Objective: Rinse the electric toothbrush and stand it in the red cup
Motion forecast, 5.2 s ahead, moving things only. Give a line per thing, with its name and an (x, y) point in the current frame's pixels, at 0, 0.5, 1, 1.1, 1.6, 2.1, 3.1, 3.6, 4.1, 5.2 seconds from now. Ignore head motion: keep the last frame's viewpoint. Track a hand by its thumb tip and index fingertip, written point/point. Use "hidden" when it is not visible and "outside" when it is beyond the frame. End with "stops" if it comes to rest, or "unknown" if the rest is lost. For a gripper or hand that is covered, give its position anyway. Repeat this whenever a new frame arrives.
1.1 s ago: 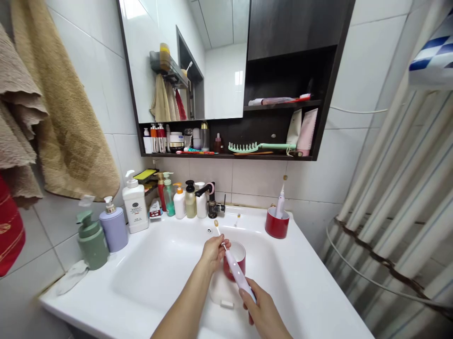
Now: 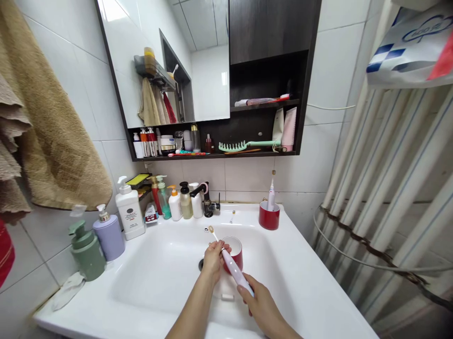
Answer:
red cup with white interior: (234, 254) (234, 254) (234, 254) (234, 254) (234, 254) (235, 261) (249, 216) (253, 213) (249, 214) (249, 214)
pink and blue electric toothbrush: (237, 273) (237, 271) (241, 282) (240, 280) (234, 250) (231, 231) (243, 201) (248, 197) stops
white toothbrush head: (214, 234) (216, 233) (219, 230) (218, 230) (226, 203) (226, 196) (239, 179) (245, 177) stops
left hand: (222, 240)/(222, 243) (226, 239)/(226, 244) (227, 236)/(228, 241) (226, 236)/(227, 241) (226, 225)/(228, 227) (228, 259)/(233, 252) unknown
right hand: (240, 285)/(234, 274) (239, 281)/(234, 271) (237, 277)/(230, 275) (235, 277)/(230, 274) (230, 243)/(226, 248) (227, 228)/(228, 230) (253, 215)/(254, 209) (257, 217)/(258, 210) (262, 207)/(270, 189) (271, 208)/(272, 208)

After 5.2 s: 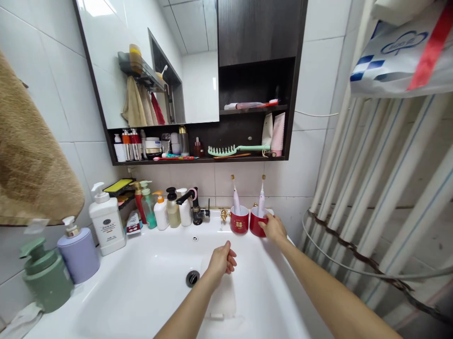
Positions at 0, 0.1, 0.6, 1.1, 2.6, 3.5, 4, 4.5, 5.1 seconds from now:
red cup with white interior: (258, 223) (259, 225) (237, 271) (218, 291) (215, 276) stops
pink and blue electric toothbrush: (261, 203) (262, 205) (246, 254) (226, 257) (213, 292) (209, 297) (209, 297) (209, 296) (216, 307)
white toothbrush head: (263, 182) (264, 184) (254, 223) (234, 230) (189, 251) (187, 252) (187, 252) (187, 253) (191, 252)
left hand: (229, 240)/(234, 257) (231, 243)/(234, 258) (225, 253)/(224, 249) (227, 263)/(226, 249) (200, 262)/(197, 264) stops
right hand: (262, 216)/(262, 215) (263, 219)/(264, 217) (243, 278)/(242, 276) (221, 283)/(216, 268) (217, 304)/(217, 316) (212, 306)/(214, 320) (213, 307)/(214, 321) (212, 308)/(215, 320) (216, 304)/(215, 321)

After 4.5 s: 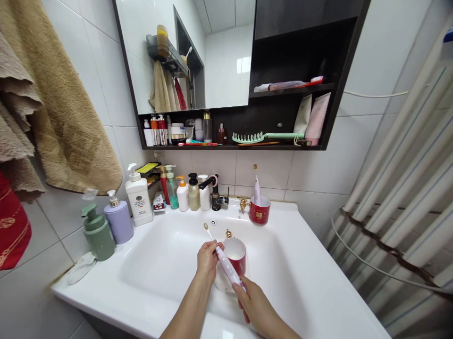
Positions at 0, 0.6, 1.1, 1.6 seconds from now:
pink and blue electric toothbrush: (230, 271) (237, 281) (233, 277) (231, 270)

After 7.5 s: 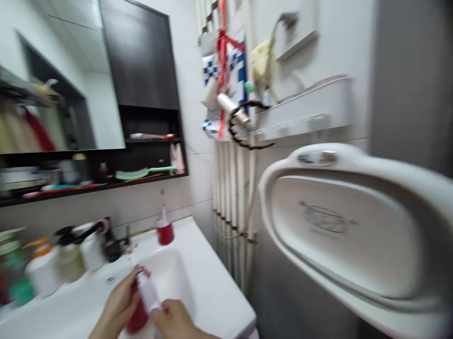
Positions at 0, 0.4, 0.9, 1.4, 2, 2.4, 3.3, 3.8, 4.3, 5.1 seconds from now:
pink and blue electric toothbrush: (149, 297) (128, 314) (128, 309) (125, 309) (128, 306) (130, 302) (126, 305) (123, 306) (129, 304) (129, 306)
white toothbrush head: hidden (104, 268) (101, 268) (96, 270) (101, 265) (104, 262) (94, 271) (88, 276) (95, 272) (97, 270)
left hand: (140, 271)/(142, 269) (122, 274)/(122, 278) (120, 275)/(122, 280) (115, 279)/(119, 282) (118, 275)/(124, 278) (119, 273)/(127, 277) (113, 280)/(119, 285) (106, 281)/(111, 282) (113, 280)/(117, 279) (116, 281)/(120, 280)
right hand: (152, 311)/(152, 318) (133, 312)/(133, 331) (129, 314)/(130, 325) (129, 312)/(130, 331) (129, 312)/(127, 325) (131, 310)/(128, 323) (127, 316)/(127, 322) (126, 318)/(126, 325) (130, 318)/(132, 322) (131, 310)/(132, 326)

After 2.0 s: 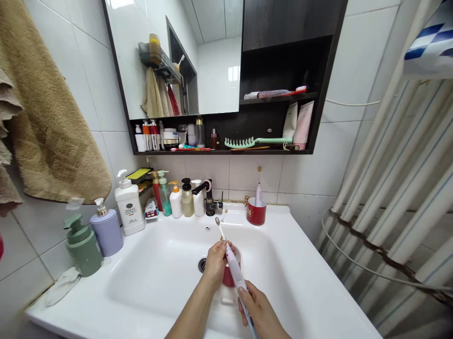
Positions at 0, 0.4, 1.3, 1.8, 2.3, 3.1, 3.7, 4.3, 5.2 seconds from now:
red cup with white interior: (230, 268) (230, 268) (230, 268) (230, 268) (230, 268) (230, 268) (230, 268) (232, 273) (286, 235)
pink and blue electric toothbrush: (239, 280) (241, 278) (237, 277) (234, 276) (238, 277) (240, 281) (247, 233) (228, 244) (286, 211)
white toothbrush head: (220, 228) (224, 228) (216, 232) (212, 234) (216, 232) (219, 232) (262, 189) (226, 210) (283, 182)
left hand: (228, 242)/(231, 246) (230, 241)/(234, 247) (225, 244)/(228, 250) (219, 241)/(221, 243) (224, 244)/(225, 244) (227, 247)/(228, 247) (225, 251)/(227, 248) (223, 274)/(232, 273) (283, 230)/(291, 231)
right hand: (238, 285)/(232, 291) (240, 285)/(234, 291) (237, 288)/(232, 288) (236, 289)/(232, 290) (238, 290)/(236, 291) (239, 283)/(239, 299) (245, 231)/(242, 232) (226, 245)/(226, 247) (291, 222)/(290, 215)

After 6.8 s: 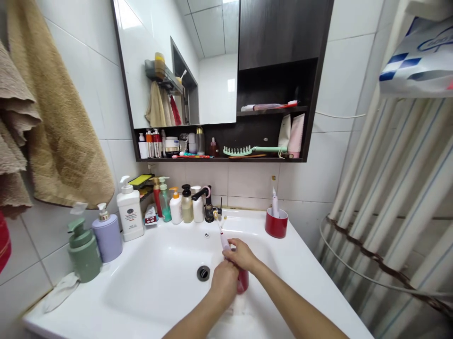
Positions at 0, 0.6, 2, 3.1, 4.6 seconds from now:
red cup with white interior: (243, 257) (239, 269) stops
pink and blue electric toothbrush: (226, 247) (254, 265) (226, 273) (227, 278) (240, 260)
white toothbrush head: (218, 221) (229, 220) (202, 235) (202, 235) (227, 218)
right hand: (225, 247)/(225, 244) (241, 246)/(237, 245) (228, 285)/(224, 274) (230, 285)/(228, 292) (242, 270)/(235, 270)

